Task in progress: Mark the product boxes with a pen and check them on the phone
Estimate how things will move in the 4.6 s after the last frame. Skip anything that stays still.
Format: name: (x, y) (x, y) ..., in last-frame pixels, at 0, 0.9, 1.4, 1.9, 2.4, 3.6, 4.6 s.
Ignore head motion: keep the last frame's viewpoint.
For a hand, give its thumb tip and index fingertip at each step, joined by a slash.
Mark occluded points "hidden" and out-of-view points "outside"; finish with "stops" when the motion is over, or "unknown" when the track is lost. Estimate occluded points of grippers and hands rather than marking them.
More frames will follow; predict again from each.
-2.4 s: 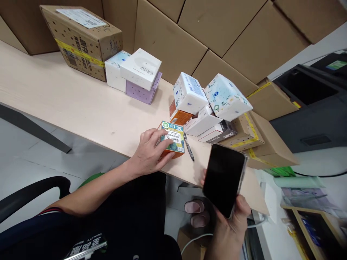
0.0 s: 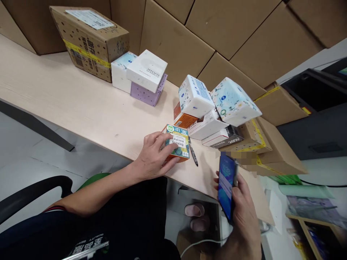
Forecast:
small orange box with colorful top: (177, 142) (173, 144) (166, 119) (172, 111) stops
white power bank box: (147, 70) (149, 68) (145, 67) (147, 99) (163, 140) (171, 142) (166, 144)
left hand: (177, 156)/(176, 147) (160, 91)/(150, 78) (155, 83)/(144, 70) (130, 141)/(122, 111) (140, 157)/(143, 117) (151, 137)/(151, 125) (143, 139)/(150, 126)

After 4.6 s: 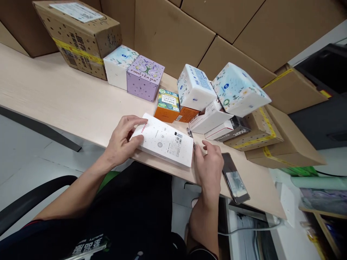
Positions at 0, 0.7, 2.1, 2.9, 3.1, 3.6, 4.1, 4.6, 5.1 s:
smartphone in clear case: (235, 178) (235, 178) (235, 178) (235, 178) (235, 178) (235, 178) (235, 178) (230, 173) (221, 175)
white power bank box: (164, 141) (168, 143) (177, 137) (177, 137) (177, 137) (180, 135) (179, 132) (179, 133) (179, 138)
black pen: (190, 134) (224, 133) (237, 147) (232, 147) (232, 147) (249, 154) (201, 146) (204, 158) (204, 158)
left hand: (141, 136)/(147, 123) (146, 142)/(146, 113) (156, 145)/(158, 136) (159, 145)/(160, 136) (159, 145)/(160, 135) (155, 145)/(157, 134) stops
right hand: (197, 146)/(199, 142) (214, 144)/(216, 145) (209, 133)/(201, 137) (199, 134)/(194, 137) (199, 133)/(194, 138) (228, 147)/(224, 150) (199, 148)/(205, 155) (224, 176)/(233, 167) unknown

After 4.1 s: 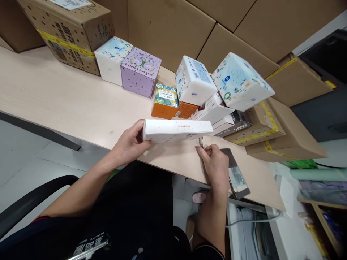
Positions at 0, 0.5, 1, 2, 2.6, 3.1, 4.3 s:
smartphone in clear case: (236, 174) (230, 169) (219, 169) (177, 172) (178, 173) (252, 179) (240, 174)
white power bank box: (178, 129) (178, 130) (178, 136) (157, 139) (157, 138) (179, 140) (199, 81)
black pen: (201, 143) (204, 155) stops
left hand: (152, 143)/(155, 129) (152, 143)/(155, 128) (154, 142)/(156, 129) (153, 146)/(158, 132) (154, 145)/(158, 131) (155, 146)/(159, 131) (147, 81)/(140, 60)
right hand: (199, 145)/(205, 152) (224, 171)/(233, 162) unknown

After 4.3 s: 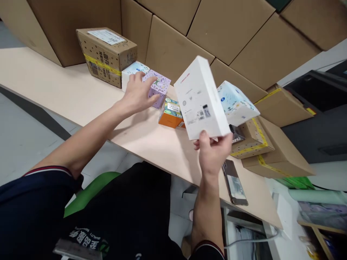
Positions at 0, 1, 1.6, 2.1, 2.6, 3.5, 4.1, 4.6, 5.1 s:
white power bank box: (201, 100) (188, 98) stops
black pen: (203, 160) (203, 160) (203, 160) (203, 160) hidden hidden hidden hidden (235, 150)
purple patterned box: (157, 88) hidden (160, 147) (177, 153) (184, 146) (185, 153) (182, 150) stops
right hand: (201, 130)/(211, 131) (185, 113)/(207, 102) (195, 155)/(189, 151) (205, 169)/(193, 157) unknown

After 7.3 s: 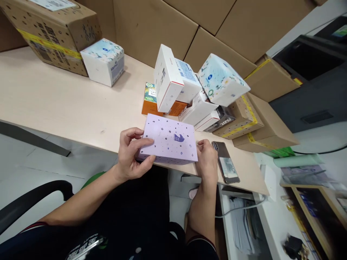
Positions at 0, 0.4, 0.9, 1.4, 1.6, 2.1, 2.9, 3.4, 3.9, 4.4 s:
smartphone in clear case: (226, 162) (224, 159) (239, 172) (201, 184) (192, 186) (187, 182) (185, 179) (244, 175) (219, 154) (218, 155)
purple patterned box: (170, 139) (170, 139) (170, 141) (167, 141) (163, 140) (161, 140) (161, 140) (167, 141) (163, 142) hidden
left hand: (153, 155)/(152, 142) (155, 155)/(153, 142) (154, 155)/(154, 142) (153, 155)/(153, 143) (153, 154)/(154, 143) (154, 155)/(154, 142) (153, 154)/(154, 143) (154, 158)/(153, 131) (141, 162)/(150, 132) unknown
right hand: (195, 142)/(198, 145) (217, 162)/(230, 155) (239, 176)/(240, 163) (223, 170)/(187, 162) (213, 164)/(178, 156) (209, 162)/(176, 156) (208, 160)/(174, 156) (253, 175)/(239, 155) (214, 158)/(228, 150) (215, 159)/(223, 153)

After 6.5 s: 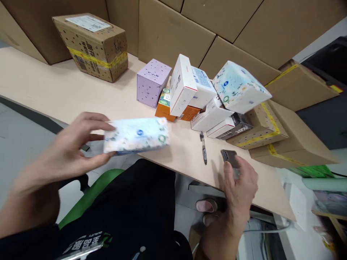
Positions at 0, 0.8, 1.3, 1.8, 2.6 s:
smartphone in clear case: (231, 162) (236, 170) stops
white and blue tissue pack: (137, 136) (179, 147) (183, 144) (184, 140) (185, 140)
left hand: (115, 156)/(112, 131) (152, 137)/(158, 128) (159, 145)/(159, 127) (161, 138)/(167, 124) (163, 145)/(166, 127)
right hand: (225, 164)/(231, 156) (208, 164)/(201, 153) (199, 163)/(206, 153) (210, 161)/(203, 148) (203, 165)/(205, 147)

